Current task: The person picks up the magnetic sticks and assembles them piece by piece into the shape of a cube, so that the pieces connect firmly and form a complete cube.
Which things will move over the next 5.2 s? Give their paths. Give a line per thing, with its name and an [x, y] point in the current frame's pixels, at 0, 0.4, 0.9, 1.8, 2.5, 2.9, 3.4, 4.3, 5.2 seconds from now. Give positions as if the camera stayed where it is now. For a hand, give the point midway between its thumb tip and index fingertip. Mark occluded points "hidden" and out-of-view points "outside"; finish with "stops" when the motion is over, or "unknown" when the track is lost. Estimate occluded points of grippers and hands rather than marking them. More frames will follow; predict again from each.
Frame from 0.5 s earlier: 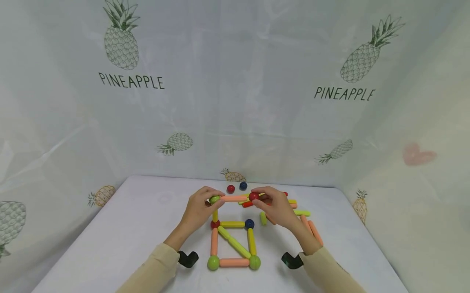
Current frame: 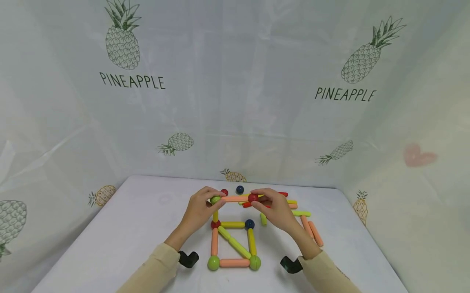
long pink magnetic stick: [307, 226] [307, 226] [307, 226] hidden [305, 226] [302, 224] [276, 216] [251, 214] [250, 215]
left hand: [226, 202] [228, 203] [232, 203] [251, 202] [251, 202] [251, 202] [252, 202] [252, 203] [245, 202]
right hand: [252, 201] [253, 202] [255, 204] [266, 203] [306, 225] [302, 223] [275, 215] [252, 215] [251, 215]

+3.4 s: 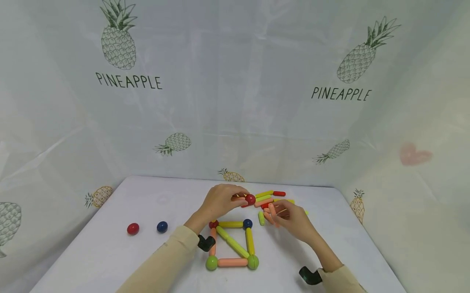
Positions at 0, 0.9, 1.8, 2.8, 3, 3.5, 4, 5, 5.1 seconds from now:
long pink magnetic stick: [274, 215] [249, 213] stops
short pink magnetic stick: [269, 218] hidden hidden hidden hidden hidden [268, 216] [238, 218] [232, 217]
left hand: [249, 202] [250, 203] [243, 201] [219, 204] [220, 205] [219, 205] [220, 206] [218, 203] [217, 203]
right hand: [273, 214] [250, 214] [249, 214] [250, 215] [250, 215] [254, 215] [269, 217] [239, 222] [233, 221]

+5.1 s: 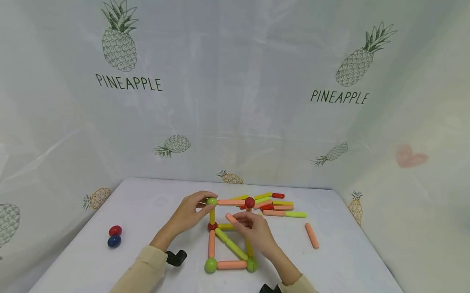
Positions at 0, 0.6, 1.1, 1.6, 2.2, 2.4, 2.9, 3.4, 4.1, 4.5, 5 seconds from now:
short pink magnetic stick: [232, 219] [223, 212] stops
long pink magnetic stick: [274, 213] [274, 213] [274, 213] [274, 213] [274, 213] [273, 213] [273, 214] [272, 213] [251, 221] [240, 221] [238, 222]
right hand: [232, 223] [224, 214] [223, 213] [229, 222] [277, 217] [277, 216] [276, 219] [275, 218] [251, 227] [241, 228] [240, 227]

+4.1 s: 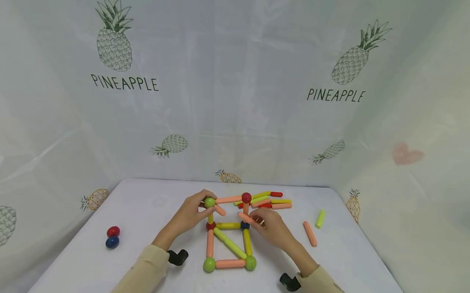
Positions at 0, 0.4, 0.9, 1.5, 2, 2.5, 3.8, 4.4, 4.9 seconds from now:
long pink magnetic stick: [248, 220] [238, 220] [236, 221] [244, 221] [250, 225] [246, 228] [232, 218] stops
right hand: [249, 226] [239, 226] [238, 226] [241, 220] [250, 230] [245, 231] [237, 218] [245, 202] [252, 211]

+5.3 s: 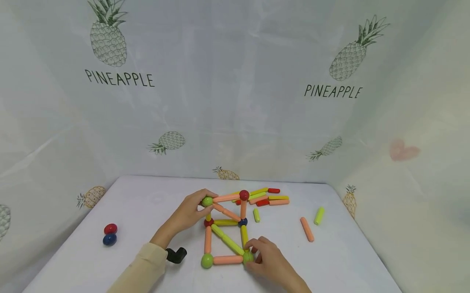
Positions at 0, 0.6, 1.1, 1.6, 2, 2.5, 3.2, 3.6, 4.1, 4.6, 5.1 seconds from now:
red magnetic ball: [244, 195] [231, 189] [224, 190] stops
long pink magnetic stick: [243, 210] [232, 203] [226, 203] stops
short pink magnetic stick: [218, 208] [213, 211] [214, 216] stops
long pink magnetic stick: [231, 215] [225, 213] [222, 214] stops
left hand: [216, 206] [210, 210] [215, 217] [219, 221] [216, 207] [220, 196] [221, 193] stops
right hand: [245, 263] [254, 244] [255, 234] [255, 233] [254, 232] [254, 233] [254, 233] [254, 233] [270, 211] [281, 206] [272, 209]

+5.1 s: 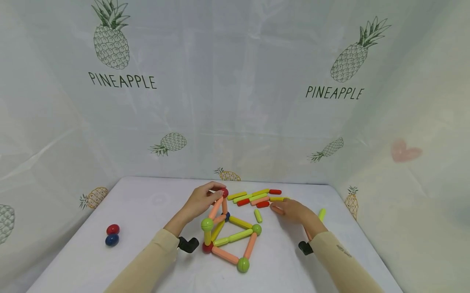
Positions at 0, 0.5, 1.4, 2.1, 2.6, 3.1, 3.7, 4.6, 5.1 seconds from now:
long pink magnetic stick: [279, 210] [259, 198] [242, 198] stops
right hand: [274, 210] [259, 203] [244, 203] [249, 204] stops

